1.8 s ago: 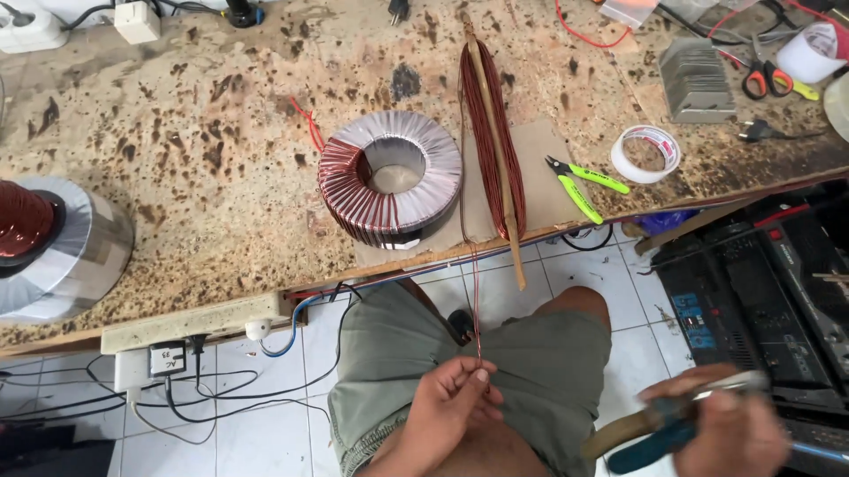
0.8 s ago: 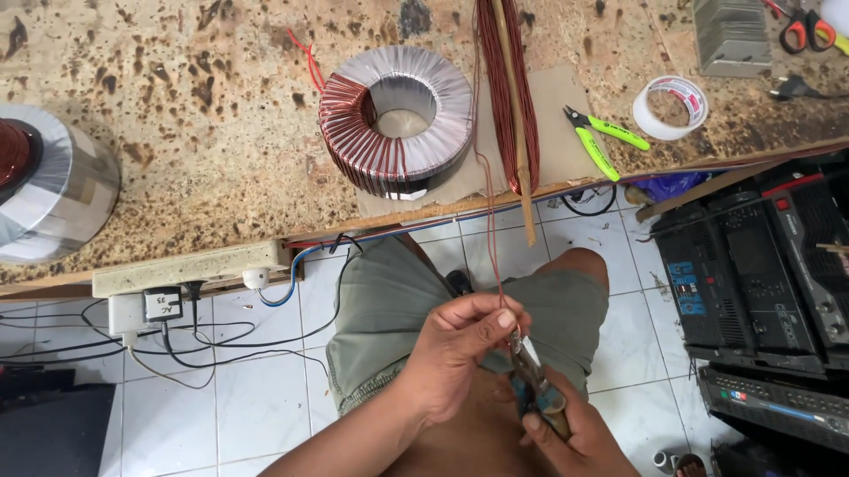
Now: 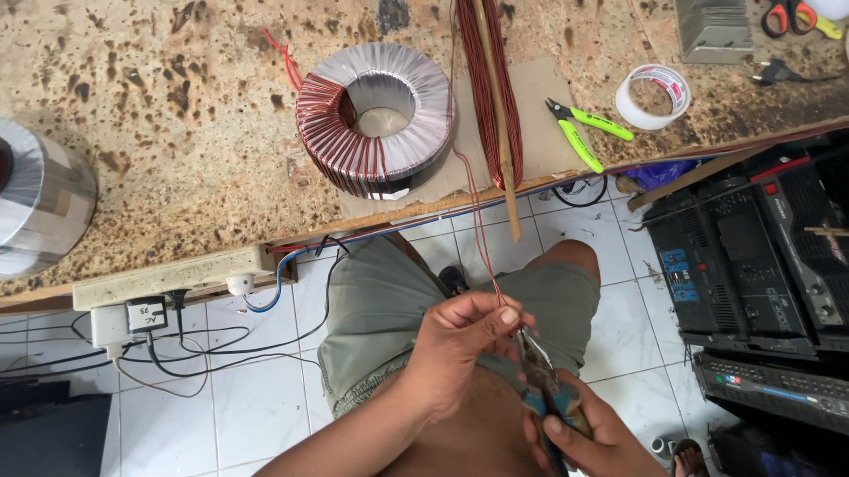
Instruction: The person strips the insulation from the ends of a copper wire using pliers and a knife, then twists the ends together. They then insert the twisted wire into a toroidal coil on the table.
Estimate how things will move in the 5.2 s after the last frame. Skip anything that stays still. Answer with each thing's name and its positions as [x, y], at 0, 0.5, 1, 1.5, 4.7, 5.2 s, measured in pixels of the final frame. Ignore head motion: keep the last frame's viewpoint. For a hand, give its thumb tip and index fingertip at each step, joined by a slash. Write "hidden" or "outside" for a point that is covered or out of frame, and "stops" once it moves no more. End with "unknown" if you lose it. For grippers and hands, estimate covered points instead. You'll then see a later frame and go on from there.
pliers with teal and tan handles: [547, 387] [547, 391] [545, 393] [542, 395] [581, 85] [581, 85]
left hand: [515, 312]/[517, 317] [518, 310]/[526, 314] [516, 311]/[519, 314] [521, 314]/[523, 318] [515, 302]/[524, 318] [519, 332]/[527, 335]

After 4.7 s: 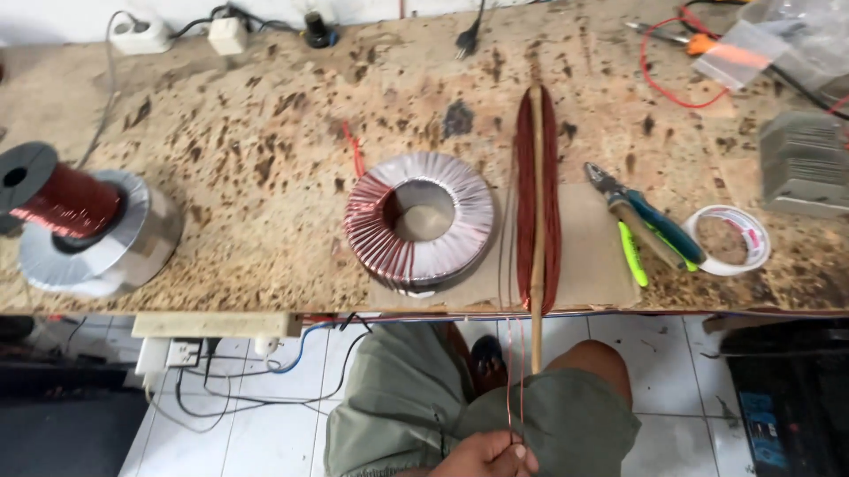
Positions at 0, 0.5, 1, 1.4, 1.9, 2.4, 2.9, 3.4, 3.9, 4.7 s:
knife with yellow handle: hidden [657, 417] [568, 393] [540, 403] [509, 418] outside outside outside outside [473, 425]
copper wire ends: [515, 417] [524, 433] [523, 387] [498, 392] [469, 407] [480, 469] outside outside [491, 464] [458, 425]
left hand: [524, 443]/[532, 465] [530, 471]/[539, 476] unknown

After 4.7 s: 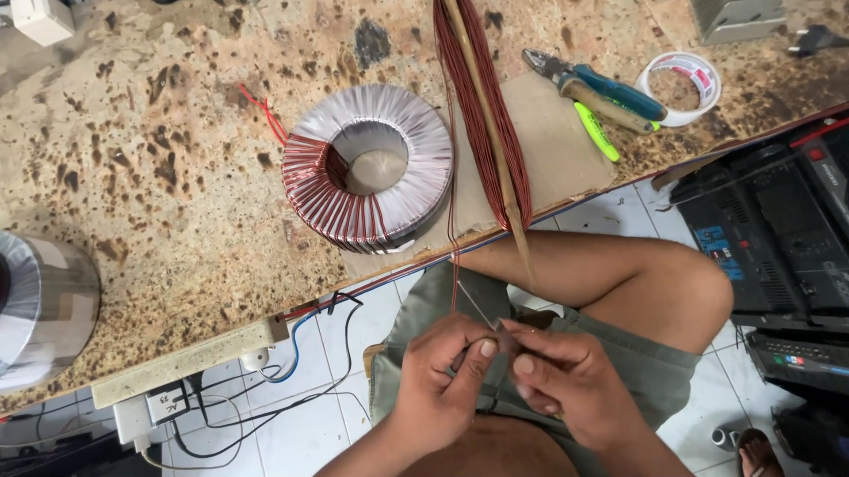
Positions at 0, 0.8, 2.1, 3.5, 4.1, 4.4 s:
knife with yellow handle: [499, 334] [515, 334] [486, 290] [609, 322] [521, 373] [530, 435]
copper wire ends: [491, 337] [506, 326] [467, 280] [497, 310] [497, 360] [488, 361]
left hand: [489, 340]/[492, 358] [503, 328]/[513, 340] [454, 286]/[463, 309] [484, 315]/[499, 330] [479, 350]/[495, 363] [458, 337]/[477, 351]
right hand: [520, 366]/[499, 326] [538, 361]/[514, 321] [515, 307]/[483, 261] [607, 290]/[617, 288] [512, 378]/[524, 368] [501, 440]/[539, 436]

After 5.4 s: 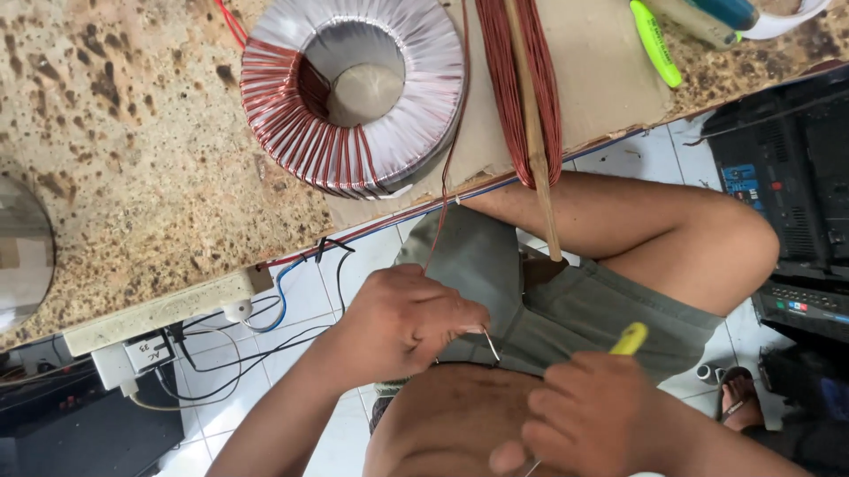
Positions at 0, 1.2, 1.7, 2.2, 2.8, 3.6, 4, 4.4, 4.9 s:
knife with yellow handle: [584, 400] [508, 178] [439, 225] [434, 204] [450, 229] outside [395, 216] [402, 165] [630, 209]
copper wire ends: [487, 337] [442, 224] [434, 213] [423, 195] [447, 219] [443, 241] [385, 208] [373, 173] [484, 271]
left hand: [466, 316]/[485, 328] [435, 243]/[443, 266] [424, 241]/[428, 263] [409, 228]/[413, 250] [430, 234]/[442, 258] [431, 262]/[449, 283] [375, 227]/[378, 266] [362, 190]/[360, 233] [458, 284]/[498, 297]
right hand: [504, 432]/[554, 423] [534, 194]/[465, 155] [467, 231]/[432, 207] [457, 218]/[423, 185] [478, 240]/[445, 199] [709, 74]/[707, 60] [422, 223]/[378, 196] [418, 157]/[380, 149] [628, 222]/[570, 209]

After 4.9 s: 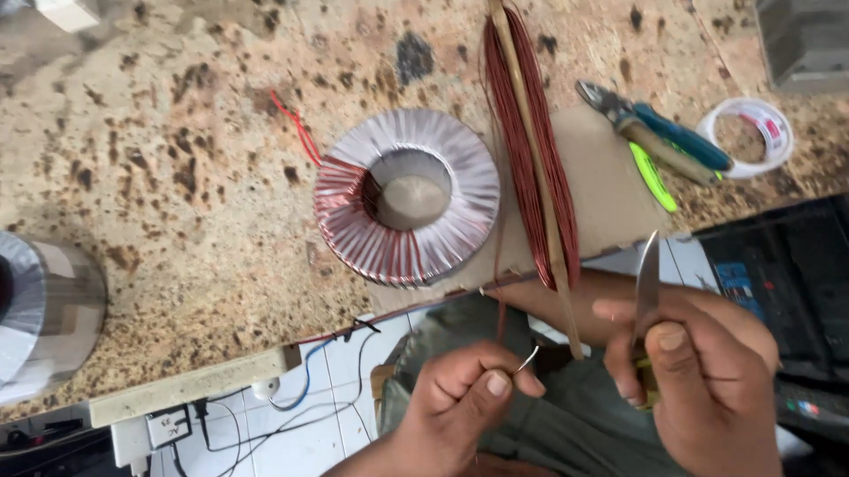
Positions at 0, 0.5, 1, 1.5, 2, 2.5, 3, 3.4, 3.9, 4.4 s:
knife with yellow handle: [646, 318] [569, 467] [598, 469] outside outside [567, 409] [443, 311] [558, 158] [591, 397] [610, 439]
copper wire ends: [523, 364] [567, 458] [543, 465] [544, 476] [533, 450] [440, 352] [427, 307] [418, 294] [551, 420] [576, 408]
left hand: [501, 376]/[533, 389] [527, 447]/[555, 453] [533, 435]/[541, 434] [543, 449]/[544, 453] [528, 412]/[536, 411] [453, 367]/[455, 400] [419, 322]/[418, 360] [413, 307]/[411, 351] [531, 417]/[559, 411] [569, 406]/[561, 394]
right hand: [646, 331]/[593, 312] outside outside outside outside [587, 425]/[554, 357] [461, 319]/[420, 289] [571, 199]/[545, 159] [564, 421]/[562, 396] [613, 447]/[603, 395]

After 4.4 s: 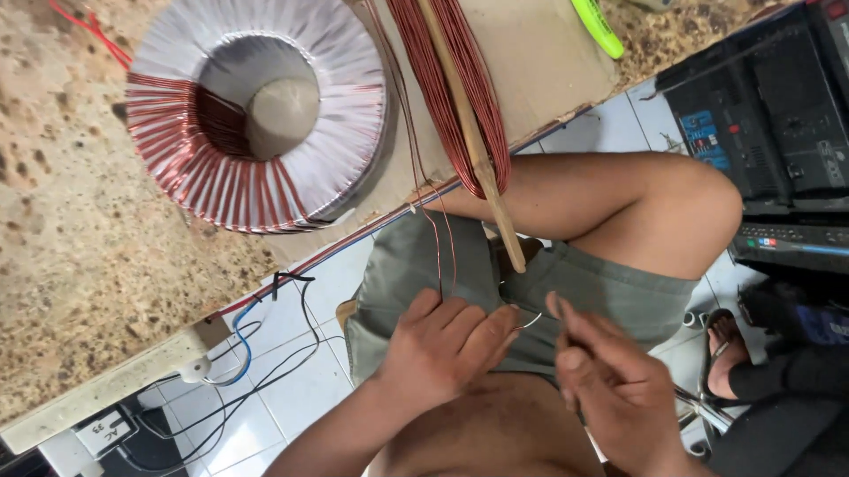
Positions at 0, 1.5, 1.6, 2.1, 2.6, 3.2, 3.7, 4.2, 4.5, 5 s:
knife with yellow handle: [564, 347] [561, 339] [647, 313] [480, 341] [523, 284] [326, 208] [341, 194] [452, 342] [511, 421] [547, 384]
copper wire ends: [523, 325] [518, 320] [506, 316] [316, 232] [306, 222] [322, 207] [319, 216] [372, 212] [394, 234] [446, 260]
left hand: [515, 325]/[506, 313] [487, 344]/[510, 337] [467, 337]/[496, 334] [330, 269]/[339, 281] [321, 251]/[305, 267] [335, 242]/[321, 266] [325, 256]/[317, 271] [380, 231]/[387, 253] [402, 253]/[431, 268] [429, 309]/[470, 307]
right hand: [567, 356]/[555, 301] [569, 334]/[548, 281] [631, 305]/[638, 238] [484, 362]/[459, 334] [525, 311]/[507, 257] [359, 219]/[303, 194] [371, 197]/[311, 163] [416, 376]/[394, 339] [443, 389]/[443, 362] [489, 392]/[489, 381]

